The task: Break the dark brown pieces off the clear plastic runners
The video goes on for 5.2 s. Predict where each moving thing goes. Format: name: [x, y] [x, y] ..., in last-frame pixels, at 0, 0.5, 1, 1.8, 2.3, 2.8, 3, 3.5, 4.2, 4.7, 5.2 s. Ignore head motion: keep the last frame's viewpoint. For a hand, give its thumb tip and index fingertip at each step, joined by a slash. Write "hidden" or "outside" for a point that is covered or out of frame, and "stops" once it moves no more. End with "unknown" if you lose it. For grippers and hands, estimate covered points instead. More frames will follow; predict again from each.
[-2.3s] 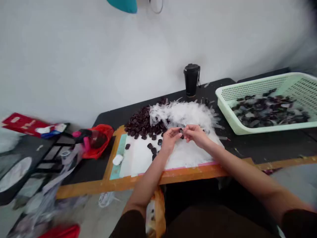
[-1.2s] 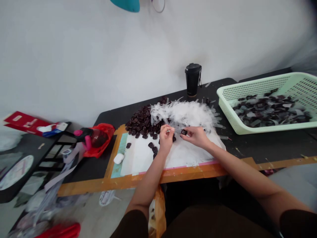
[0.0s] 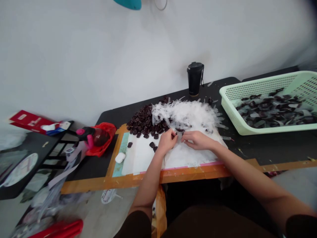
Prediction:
dark brown piece: [176, 134] [176, 131] [176, 129] [179, 131] [180, 131] [181, 131] [181, 131] [181, 131] [180, 131] [182, 132] [183, 132]
clear plastic strip: [180, 138] [181, 129] [180, 129] [180, 131] [180, 131] [181, 130] [180, 130] [180, 130] [179, 130] [181, 130] [183, 130]
left hand: [178, 136]/[176, 137] [176, 129]/[176, 130] [175, 128]/[176, 126] [178, 129]/[177, 129] [181, 130]/[177, 130] [180, 131]/[180, 131] [180, 132]/[181, 130] [183, 133]/[179, 132] [180, 130]/[178, 128] [181, 131]/[181, 130] [183, 132]/[182, 130]
right hand: [188, 142]/[182, 143] [186, 130]/[181, 127] [187, 130]/[184, 119] [184, 133]/[183, 133] [184, 134]/[184, 133] [184, 132]/[185, 134] [184, 132]/[185, 134] [183, 133]/[182, 130] [183, 132]/[183, 132] [184, 131]/[184, 131] [185, 129]/[185, 131]

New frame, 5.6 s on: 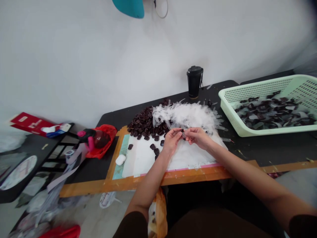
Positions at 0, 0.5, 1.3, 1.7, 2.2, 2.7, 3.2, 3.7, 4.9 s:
dark brown piece: [182, 131] [183, 131] [184, 132] [183, 135] [191, 130] [187, 134] hidden hidden hidden
dark brown piece: hidden hidden hidden hidden [173, 147] [172, 147] [172, 146] [177, 133] [178, 132]
left hand: [182, 133]/[181, 130] [184, 134]/[181, 133] [183, 133]/[183, 135] [182, 135]/[182, 137] [176, 130]/[176, 135] [183, 132]/[180, 140] [174, 151]/[173, 146] [180, 135]/[180, 131] [178, 131]/[181, 127]
right hand: [185, 133]/[187, 137] [185, 131]/[186, 135] [185, 132]/[186, 132] [182, 138]/[180, 134] [189, 132]/[191, 133] [185, 138]/[187, 138] [185, 143]/[179, 142] [195, 121]/[192, 128] [185, 135]/[180, 135]

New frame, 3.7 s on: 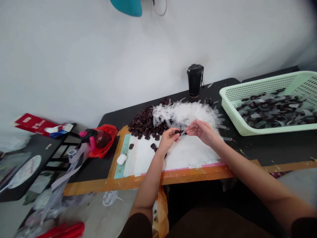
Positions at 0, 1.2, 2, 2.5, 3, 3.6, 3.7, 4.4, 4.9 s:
dark brown piece: [178, 132] [179, 132] [181, 133] [183, 131] [183, 133] [183, 131] stops
left hand: [181, 134]/[180, 130] [179, 130]/[182, 126] [183, 132]/[181, 129] [182, 133]/[183, 133] [184, 137]/[183, 137] [184, 133]/[182, 132] [186, 134]/[185, 132] [186, 135]/[184, 129] [186, 135]/[184, 128]
right hand: [195, 121]/[192, 127] [186, 134]/[181, 134] [185, 135]/[185, 136] [184, 133]/[186, 134] [183, 136]/[181, 132] [185, 131]/[186, 132] [187, 130]/[187, 131] [186, 131]/[188, 134] [186, 130]/[187, 134]

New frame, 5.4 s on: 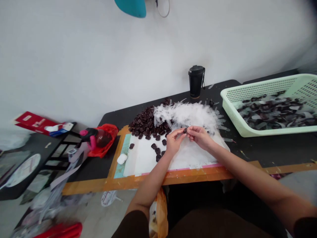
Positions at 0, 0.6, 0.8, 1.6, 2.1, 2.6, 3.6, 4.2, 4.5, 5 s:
clear plastic strip: [185, 131] [182, 133] [179, 134] hidden hidden hidden hidden hidden hidden hidden
dark brown piece: hidden [176, 136] [176, 136] [176, 136] [175, 131] [177, 130] [182, 131] [184, 131] [183, 132] [182, 134]
clear plastic strip: hidden hidden hidden [186, 127] [180, 132] [182, 129] [183, 130] [183, 131] [182, 130] [181, 133]
left hand: [186, 135]/[185, 131] [181, 132]/[181, 136] [175, 129]/[175, 134] [177, 138]/[177, 139] [178, 132]/[175, 131] [176, 130]/[176, 127] [183, 134]/[181, 128] [183, 132]/[183, 131] [182, 134]/[183, 132] [181, 132]/[180, 133]
right hand: [188, 132]/[188, 133] [184, 137]/[184, 134] [185, 138]/[189, 140] [190, 129]/[187, 129] [184, 134]/[182, 135] [190, 130]/[189, 118] [187, 131]/[186, 134] [186, 131]/[187, 135] [185, 133]/[186, 136] [184, 135]/[183, 136]

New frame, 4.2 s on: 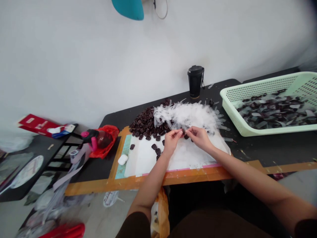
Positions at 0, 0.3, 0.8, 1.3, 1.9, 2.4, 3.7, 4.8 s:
left hand: [183, 133]/[182, 131] [182, 134]/[183, 133] [181, 133]/[180, 133] [185, 134]/[181, 131] [185, 134]/[183, 130] [187, 136]/[184, 131] [168, 127]/[169, 129] [165, 132]/[164, 135]
right hand: [185, 131]/[187, 135] [185, 133]/[186, 136] [184, 135]/[183, 136] [186, 132]/[186, 133] [187, 132]/[189, 135] [188, 133]/[188, 135] [186, 135]/[190, 135] [195, 127]/[189, 124]

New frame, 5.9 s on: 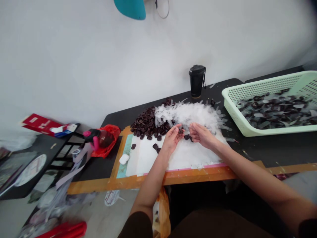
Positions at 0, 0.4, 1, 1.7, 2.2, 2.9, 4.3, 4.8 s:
left hand: [179, 128]/[181, 126] [180, 129]/[182, 129] [182, 131]/[183, 129] [184, 133]/[182, 127] [185, 133]/[182, 128] [185, 133]/[182, 128] [183, 133]/[184, 132] [184, 134]/[185, 135]
right hand: [192, 124]/[193, 130] [187, 133]/[184, 129] [189, 130]/[185, 129] [189, 133]/[188, 135] [188, 135]/[189, 138] [188, 134]/[190, 140] [186, 134]/[188, 140] [186, 137]/[185, 135]

